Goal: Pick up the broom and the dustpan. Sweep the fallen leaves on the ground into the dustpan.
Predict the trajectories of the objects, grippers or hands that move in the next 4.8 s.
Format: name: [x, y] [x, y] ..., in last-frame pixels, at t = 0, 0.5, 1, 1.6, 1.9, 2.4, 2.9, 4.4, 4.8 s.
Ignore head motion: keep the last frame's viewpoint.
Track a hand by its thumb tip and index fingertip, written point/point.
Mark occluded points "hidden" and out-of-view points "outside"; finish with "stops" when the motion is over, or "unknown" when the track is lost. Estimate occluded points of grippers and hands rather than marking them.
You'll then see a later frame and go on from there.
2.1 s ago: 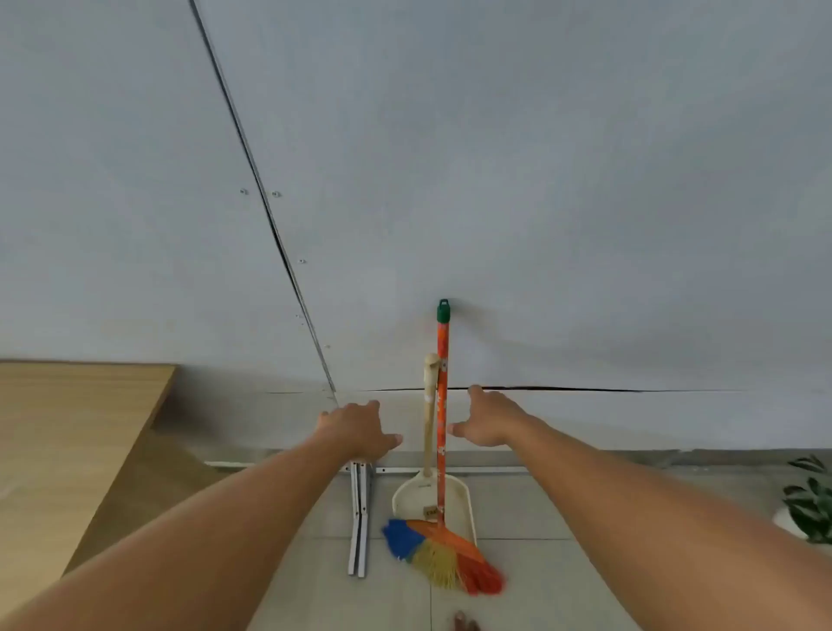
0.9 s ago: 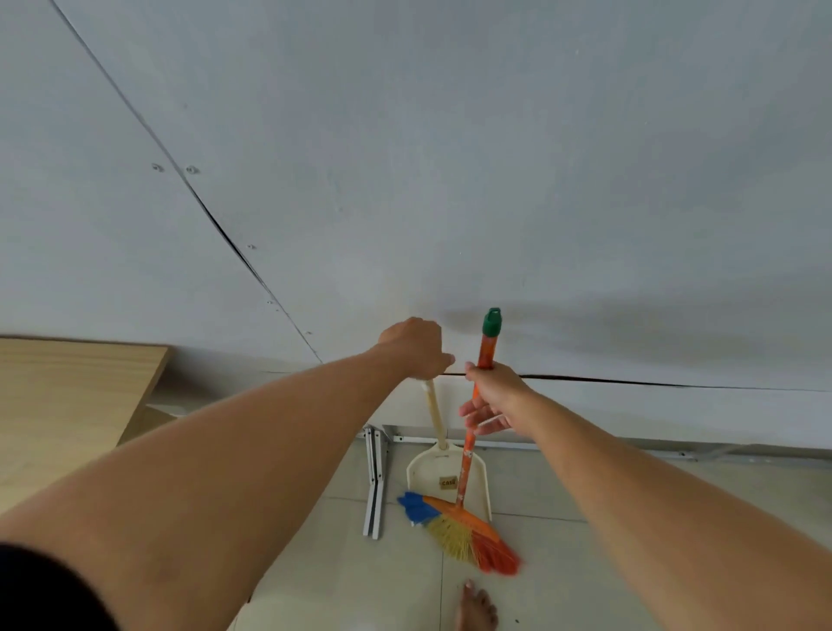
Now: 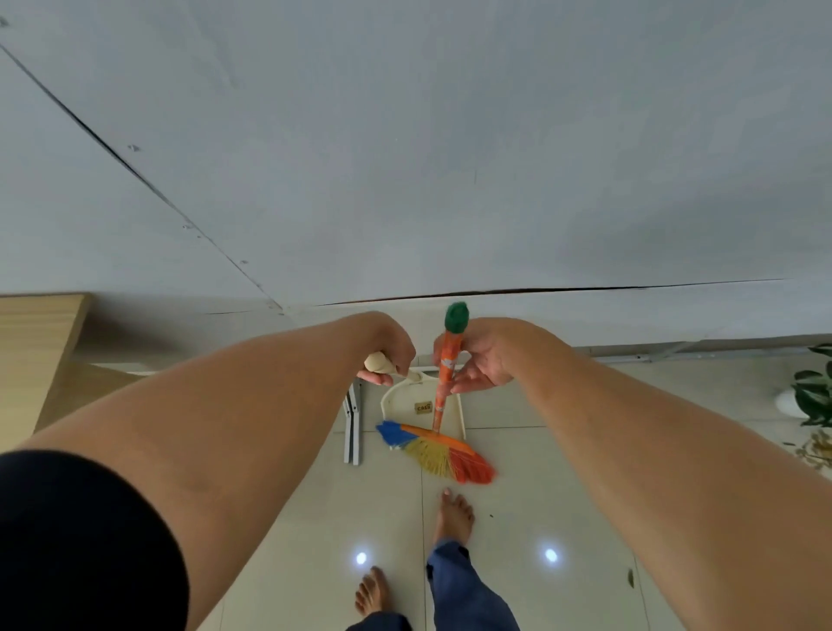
orange broom with multicolored bristles: [439, 406] [427, 515] outside outside outside outside outside outside outside
cream long-handled dustpan: [419, 401] [382, 484] outside outside outside outside outside outside outside
pile of dry fallen leaves: [816, 450] [816, 450] [816, 450] [816, 450] [816, 450] [816, 450] [816, 450] outside outside
left hand: [395, 372]/[390, 370] [326, 469]/[326, 477] outside outside outside outside outside outside outside
right hand: [433, 369]/[440, 377] [449, 495]/[436, 511] outside outside outside outside outside outside outside

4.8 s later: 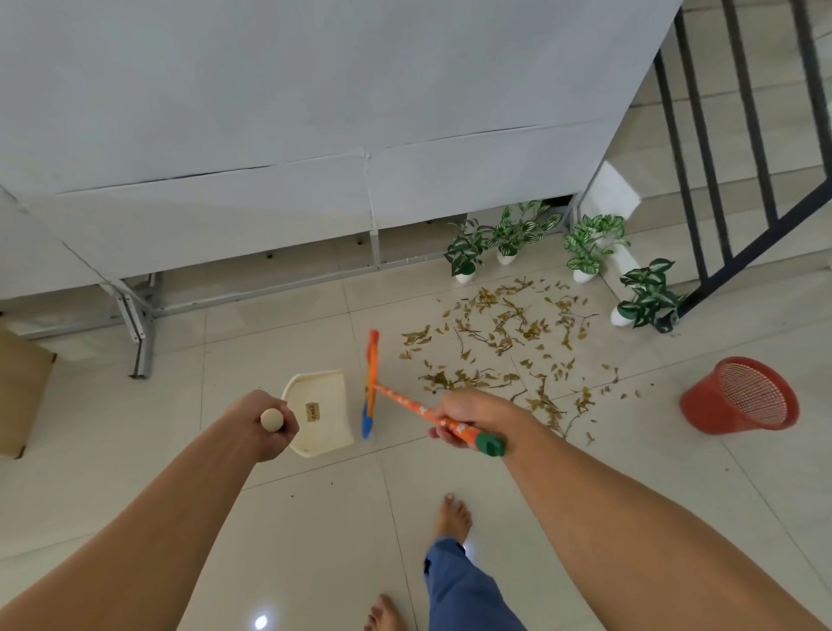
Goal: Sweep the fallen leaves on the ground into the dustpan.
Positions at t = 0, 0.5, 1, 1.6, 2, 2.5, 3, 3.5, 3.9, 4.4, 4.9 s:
orange broom with multicolored bristles: [397, 398] [441, 341] [435, 309] [418, 280] [398, 264] [427, 258] [435, 269] [411, 249] [429, 244] [454, 254] [508, 252]
cream long-handled dustpan: [316, 412] [329, 358] [360, 311] [356, 282] [337, 292] [347, 273] [359, 249] [355, 239] [359, 236] [373, 265] [416, 251]
pile of dry fallen leaves: [514, 349] [529, 290] [520, 335] [520, 335] [520, 335] [477, 248] [485, 242] [486, 243] [486, 243] [504, 238] [549, 236]
left hand: [289, 414]/[286, 408] [317, 354]/[312, 350] [345, 308]/[341, 305] [341, 272]/[338, 268] [329, 319]/[343, 325] unknown
right hand: [435, 421]/[435, 420] [465, 355]/[458, 353] [457, 322]/[453, 328] [449, 294]/[443, 299] [430, 281]/[423, 284] [448, 274]/[437, 269] [454, 285]/[450, 285] [433, 265]/[426, 268] [454, 266]/[447, 266] [478, 267]/[471, 268] [529, 266]/[521, 264]

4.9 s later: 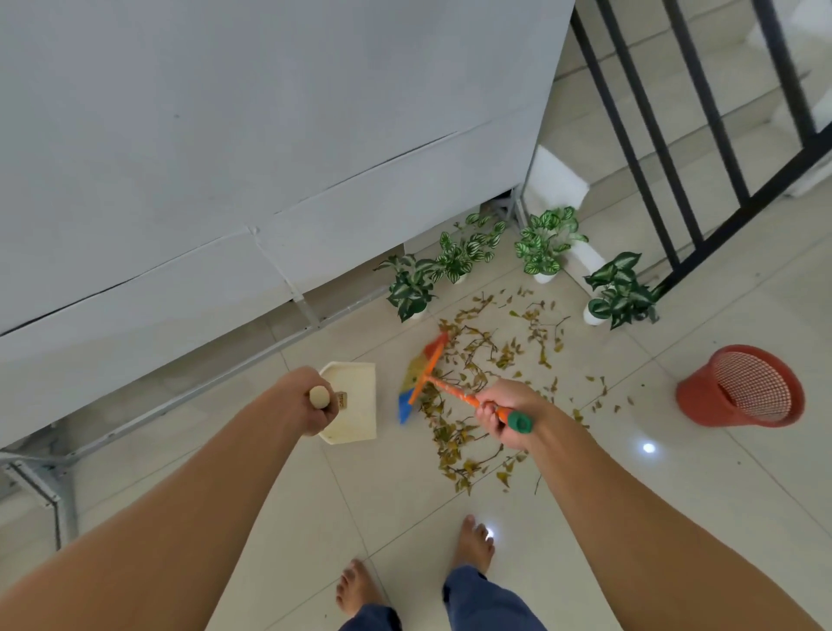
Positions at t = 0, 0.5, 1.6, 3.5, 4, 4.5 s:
orange broom with multicolored bristles: [446, 388] [477, 373] [496, 348] [531, 325] [527, 307] [524, 290]
cream long-handled dustpan: [324, 416] [378, 388] [399, 370] [416, 360] [426, 356] [435, 353]
pile of dry fallen leaves: [494, 371] [515, 354] [520, 369] [527, 372] stops
right hand: [478, 402]/[466, 405] [502, 380]/[497, 384] [528, 359]/[524, 362] [552, 333]/[542, 330] unknown

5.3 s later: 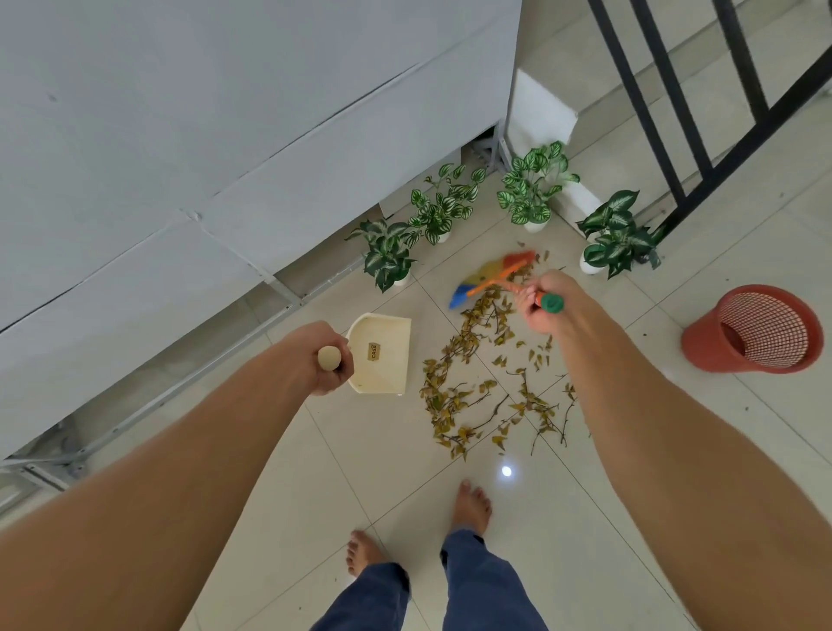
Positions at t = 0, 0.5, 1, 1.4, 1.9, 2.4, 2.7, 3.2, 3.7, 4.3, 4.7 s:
orange broom with multicolored bristles: [508, 284] [510, 270] [499, 259] [503, 281] [521, 293] [544, 307] [549, 284] [552, 337] [513, 414] [691, 465] [666, 479]
cream long-handled dustpan: [377, 353] [384, 355] [385, 351] [382, 349] [388, 349] [392, 356] [399, 361] [394, 373] [340, 426] [426, 433] [497, 431]
pile of dry fallen leaves: [491, 364] [494, 367] [494, 367] [489, 363] [496, 370] [503, 379] [508, 382] [492, 397] [485, 423] [485, 423] [526, 423]
left hand: [347, 346]/[345, 346] [350, 348]/[348, 345] [349, 349]/[346, 345] [349, 342]/[346, 340] [354, 341]/[352, 341] [357, 350]/[355, 346] [361, 346]/[357, 344] [360, 355]/[357, 350] [318, 395]/[315, 385] [385, 417]/[385, 398] [461, 407]/[461, 393]
right hand: [524, 290]/[513, 284] [530, 283]/[518, 274] [525, 272]/[518, 268] [531, 300]/[519, 294] [542, 316]/[534, 309] [568, 320]/[555, 313] [566, 307]/[559, 295] [572, 361]/[567, 352] [547, 455]/[536, 452] [675, 528]/[669, 533] [704, 534]/[698, 543]

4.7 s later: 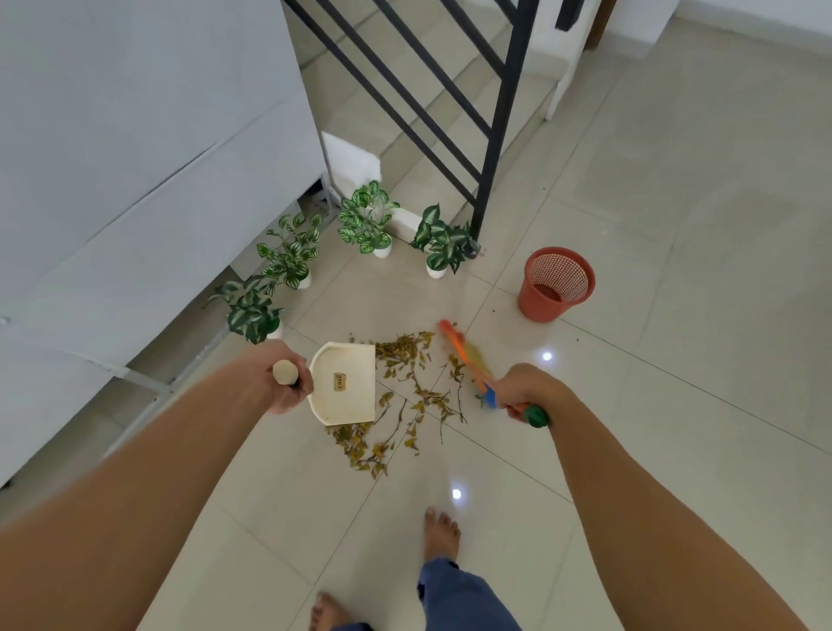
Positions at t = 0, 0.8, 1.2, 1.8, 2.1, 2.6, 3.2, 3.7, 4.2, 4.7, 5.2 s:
orange broom with multicolored bristles: [476, 372] [478, 363] [454, 411] [423, 483] [410, 480] [407, 473] [377, 483] [362, 490] [227, 513] [308, 504] [400, 513]
cream long-handled dustpan: [343, 383] [355, 384] [329, 416] [272, 503] [248, 519] [238, 499] [209, 515] [193, 536] [130, 558] [189, 561] [248, 563]
pile of dry fallen leaves: [400, 397] [409, 393] [393, 413] [373, 425] [363, 422] [361, 421] [347, 428] [341, 431] [323, 438] [353, 422] [386, 410]
left hand: [307, 374]/[303, 363] [329, 367]/[323, 354] [290, 407]/[289, 393] [229, 477]/[224, 468] [215, 487]/[207, 478] [213, 475]/[205, 467] [184, 488]/[177, 480] [159, 512]/[160, 499] [101, 528]/[101, 525] unknown
right hand: [510, 399]/[506, 405] [523, 395]/[525, 402] [487, 450]/[482, 458] [434, 526]/[428, 535] [435, 537]/[435, 542] [430, 533]/[427, 526] [401, 543]/[396, 536] [381, 552]/[378, 546] [306, 554]/[300, 547] [370, 525]/[354, 520] [471, 509]/[466, 513]

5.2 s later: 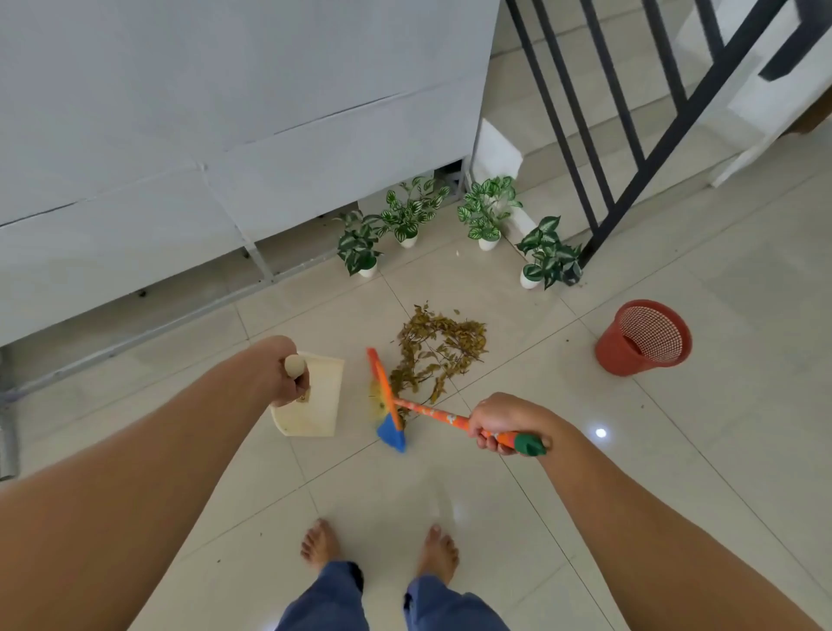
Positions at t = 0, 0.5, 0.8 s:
orange broom with multicolored bristles: [419, 409] [447, 396] [472, 381]
cream long-handled dustpan: [299, 376] [337, 399] [339, 385]
pile of dry fallen leaves: [435, 354] [463, 347] [473, 341]
right hand: [477, 435]/[472, 437] [504, 421]/[501, 425] [514, 408]/[512, 412]

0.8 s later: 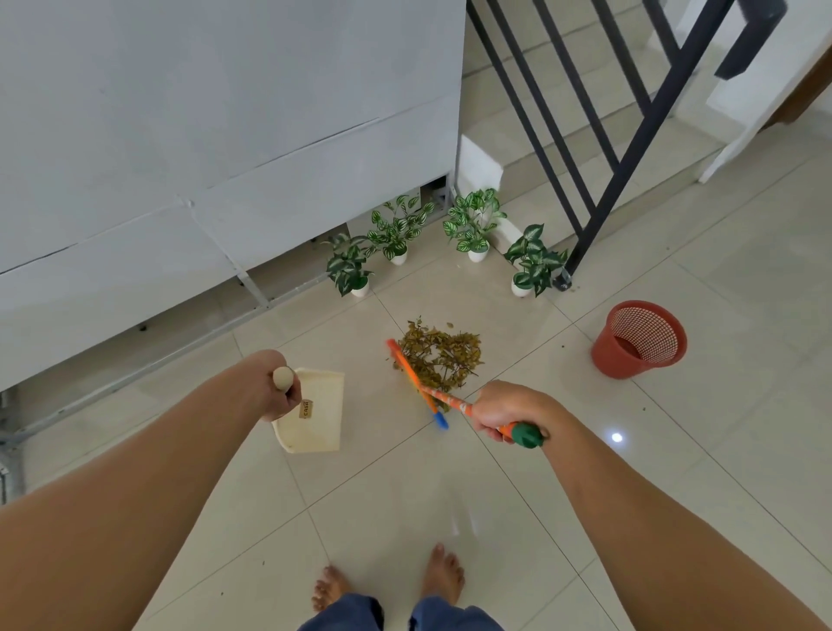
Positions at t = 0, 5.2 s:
orange broom with multicolored bristles: [441, 397] [461, 320]
cream long-handled dustpan: [309, 410] [378, 340]
pile of dry fallen leaves: [439, 358] [436, 323]
left hand: [295, 380]/[290, 374] [360, 300]/[351, 295]
right hand: [484, 422]/[482, 426] [510, 353]/[505, 355]

